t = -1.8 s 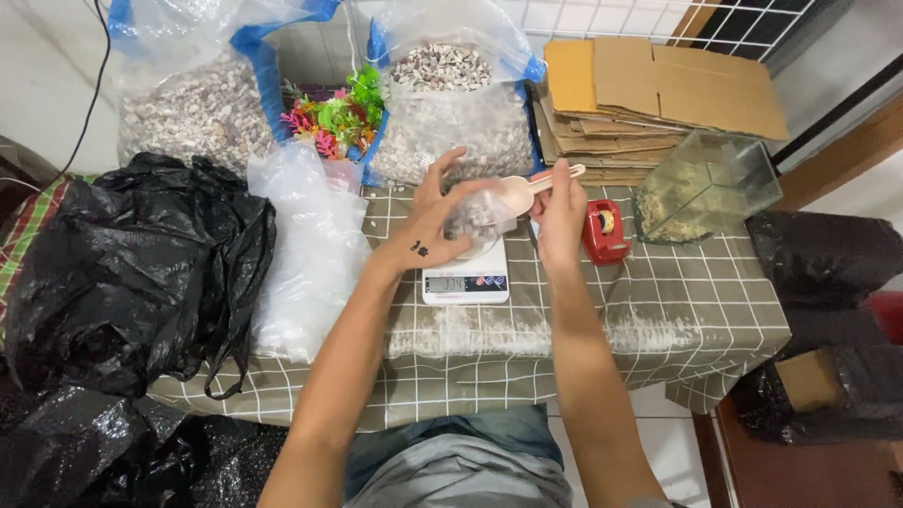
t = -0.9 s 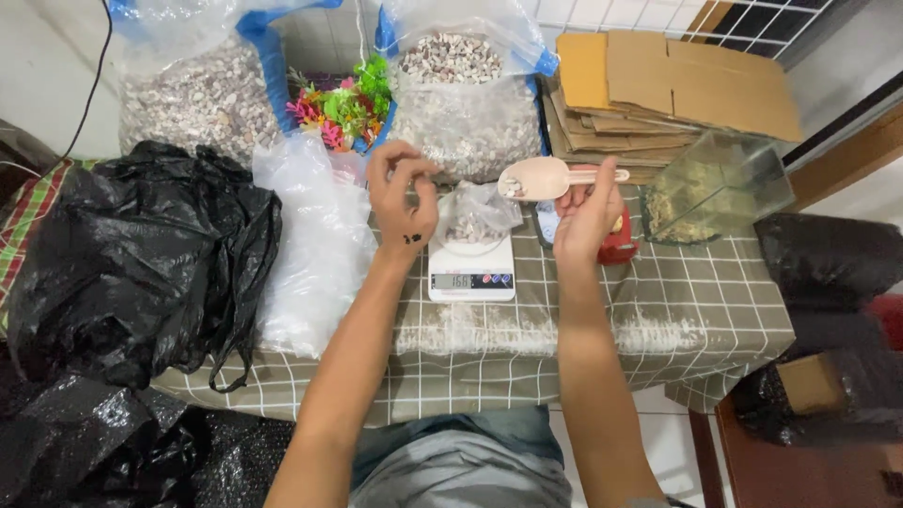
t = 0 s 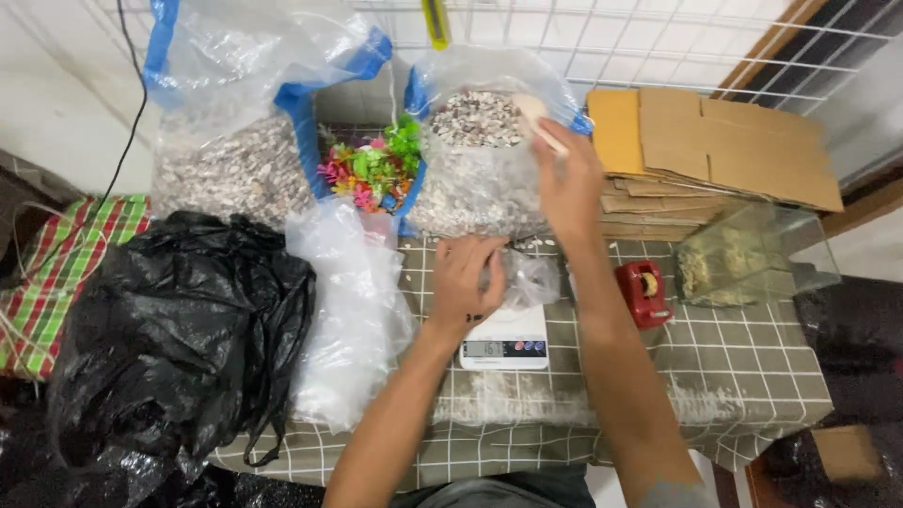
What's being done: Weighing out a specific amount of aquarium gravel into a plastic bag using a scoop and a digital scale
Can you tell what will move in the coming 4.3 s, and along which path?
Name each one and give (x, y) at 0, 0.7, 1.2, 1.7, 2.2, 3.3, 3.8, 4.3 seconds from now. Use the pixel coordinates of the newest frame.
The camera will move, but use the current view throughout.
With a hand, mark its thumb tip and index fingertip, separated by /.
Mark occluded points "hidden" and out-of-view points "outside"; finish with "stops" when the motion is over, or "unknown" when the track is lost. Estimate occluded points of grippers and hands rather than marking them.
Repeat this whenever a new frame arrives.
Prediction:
pale pink plastic scoop: (536, 119) (601, 265) (563, 289) (565, 280) (555, 273) (585, 139) (590, 162) (600, 266)
left hand: (499, 254)/(511, 239) (484, 240)/(491, 237) (524, 277)/(512, 287) (514, 320)/(523, 256) (525, 321)/(536, 251) (462, 161)/(472, 159) (466, 172)/(475, 170) (554, 268)/(529, 265)
right hand: (537, 139)/(542, 121) (667, 255)/(632, 258) (599, 272)/(577, 282) (600, 265)/(583, 274) (608, 254)/(573, 264) (637, 140)/(610, 138) (643, 161)/(619, 157) (663, 246)/(626, 255)

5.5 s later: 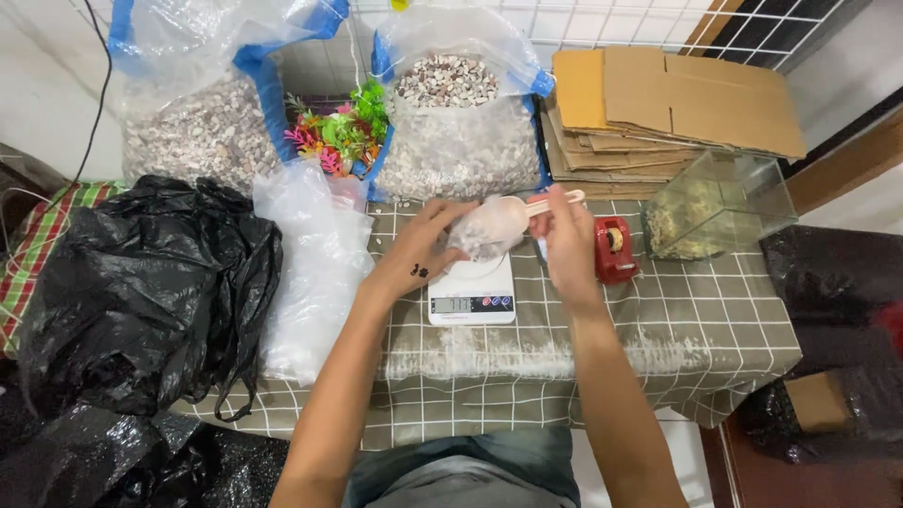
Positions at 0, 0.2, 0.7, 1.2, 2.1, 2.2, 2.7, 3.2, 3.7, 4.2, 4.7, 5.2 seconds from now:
pale pink plastic scoop: (514, 216) (546, 211) (583, 188) (507, 65) (601, 189) (592, 163) (520, 81) (471, 77) (477, 21) (483, 19) outside outside
left hand: (467, 253)/(477, 202) (470, 257)/(467, 191) (433, 164)/(432, 144) (430, 152)/(436, 136) (448, 168)/(455, 169) (449, 168)/(454, 168) (453, 164)/(455, 139) (482, 103)/(461, 44) (501, 49)/outside (511, 36)/outside (522, 22)/outside (472, 152)/(487, 137)
right hand: (554, 189)/(526, 202) (597, 188)/(568, 196) (647, 169)/(615, 176) (539, 51)/(523, 55) (667, 181)/(636, 182) (654, 155)/(626, 156) (550, 27)/(535, 48) (504, 38)/(504, 8) (491, 48)/outside (487, 44)/outside (554, 4)/outside (620, 68)/(594, 60)

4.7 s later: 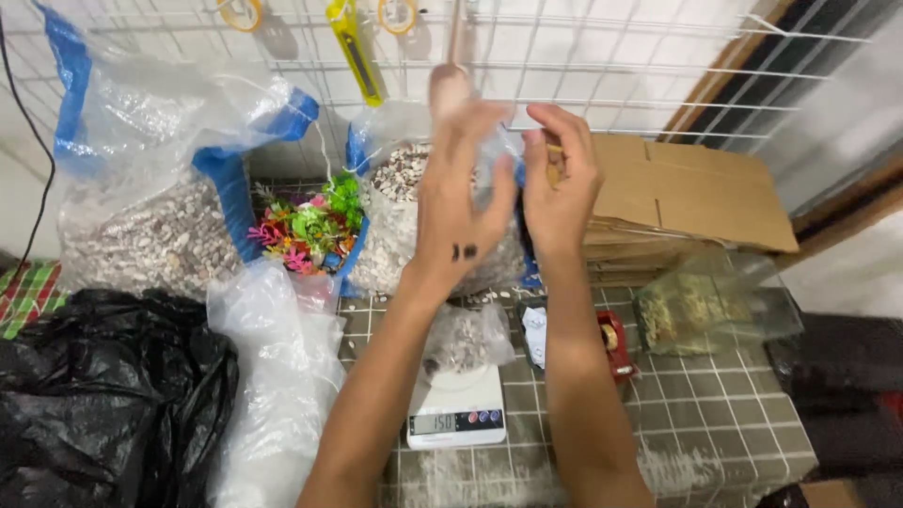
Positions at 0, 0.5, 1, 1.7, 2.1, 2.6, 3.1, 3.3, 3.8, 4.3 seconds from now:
small clear plastic bag of gravel: (467, 339) (467, 339) (475, 341) (419, 300) (458, 309) (469, 344) (466, 350) (450, 368) (470, 346) (472, 314)
left hand: (501, 154)/(510, 114) (451, 280)/(468, 260) (471, 351)/(477, 305) (391, 295)/(396, 282) (425, 321)/(417, 254) (441, 319)/(456, 304) (408, 306)/(432, 283) (355, 282)/(383, 272) (443, 317)/(442, 303) (420, 295)/(418, 272)
right hand: (535, 128)/(526, 114) (616, 217)/(586, 205) (508, 259)/(505, 254) (430, 320)/(429, 281) (471, 281)/(467, 285) (450, 320)/(457, 330) (458, 324)/(455, 330) (435, 353)/(431, 362) (471, 310)/(463, 315) (484, 277)/(473, 278)

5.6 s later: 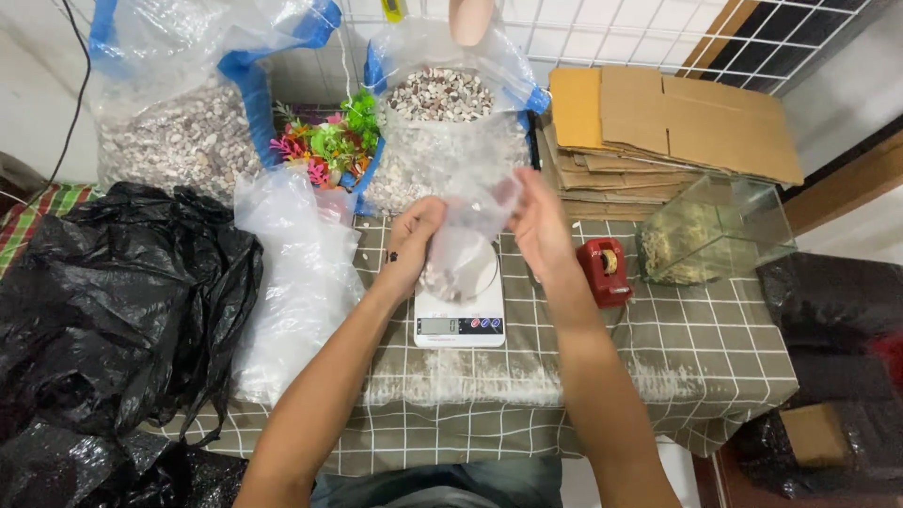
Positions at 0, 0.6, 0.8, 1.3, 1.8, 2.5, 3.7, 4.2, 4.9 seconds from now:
small clear plastic bag of gravel: (460, 251) (466, 260) (468, 256) (450, 229) (461, 240) (467, 237) (470, 227) (479, 222) (468, 211)
left hand: (440, 202)/(445, 207) (469, 225)/(471, 229) (463, 222)/(464, 226) (414, 193)/(425, 214) (433, 193)/(441, 217) (438, 202)/(444, 226) (426, 200)/(436, 227) (453, 213)/(456, 218) (438, 198)/(448, 188)
right hand: (528, 167)/(511, 169) (497, 205)/(494, 194) (508, 212)/(504, 190) (544, 178)/(565, 139) (505, 196)/(510, 194) (522, 187)/(521, 175) (557, 175)/(539, 137) (553, 166)/(529, 152) (500, 189)/(486, 197)

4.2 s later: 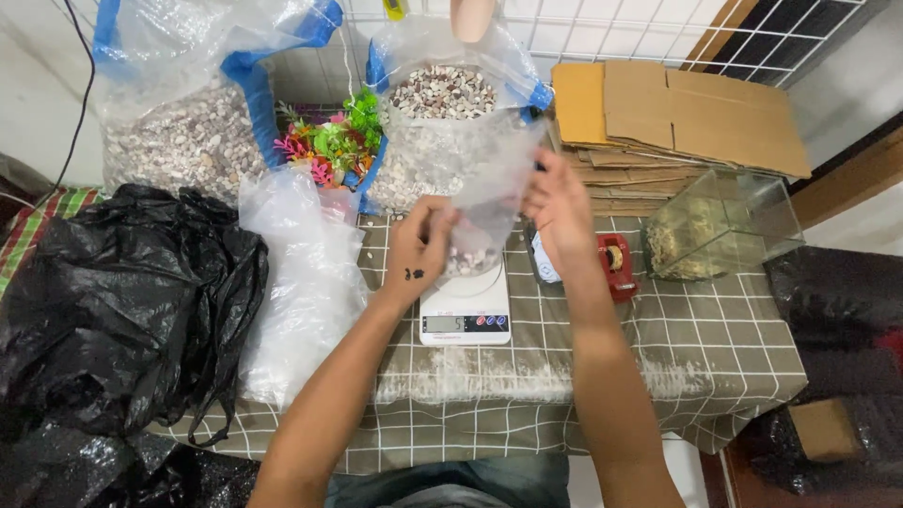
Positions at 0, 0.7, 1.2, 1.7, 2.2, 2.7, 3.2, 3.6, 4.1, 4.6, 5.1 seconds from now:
small clear plastic bag of gravel: (483, 220) (471, 210) (474, 218) (501, 212) (467, 208) (457, 221) (455, 207) (454, 211) (463, 208) (468, 222) (479, 217)
left hand: (456, 211)/(459, 216) (441, 196)/(451, 186) (449, 204)/(456, 206) (482, 248)/(490, 210) (441, 213)/(443, 209) (433, 196)/(429, 235) (446, 215)/(449, 206) (422, 201)/(434, 212) (440, 201)/(401, 155) (447, 205)/(435, 166) (472, 226)/(471, 206)
right hand: (556, 163)/(532, 149) (503, 187)/(489, 195) (490, 196)/(482, 206) (514, 188)/(510, 184) (480, 207)/(481, 196) (453, 234)/(465, 192) (494, 185)/(468, 199) (492, 195)/(457, 198) (475, 207)/(477, 184) (480, 206)/(485, 196) (499, 189)/(493, 191)

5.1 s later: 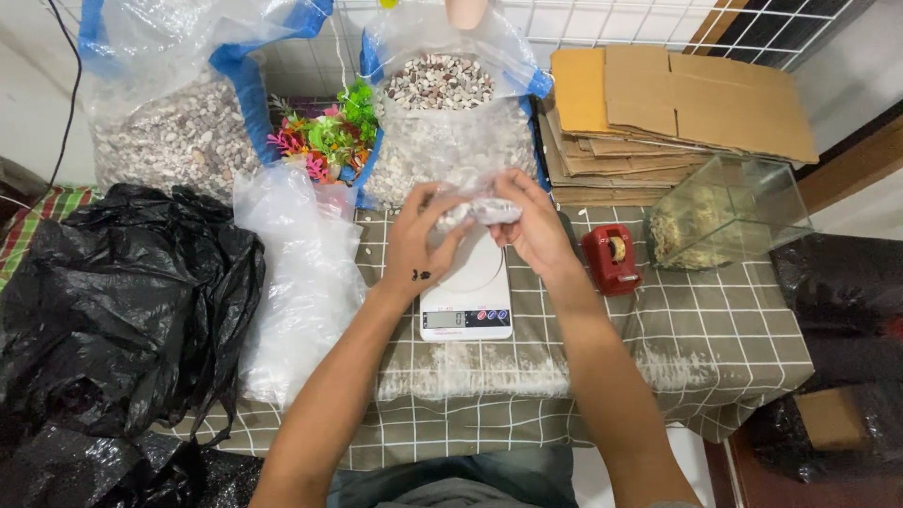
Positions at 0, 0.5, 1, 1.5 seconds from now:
small clear plastic bag of gravel: (478, 210) (468, 202) (471, 239) (469, 243)
left hand: (471, 219)/(469, 199) (447, 195)/(424, 158) (449, 227)/(458, 207) (442, 222)/(451, 212)
right hand: (498, 181)/(492, 182) (498, 181)/(490, 183) (480, 198)/(482, 209) (481, 195)/(481, 195)

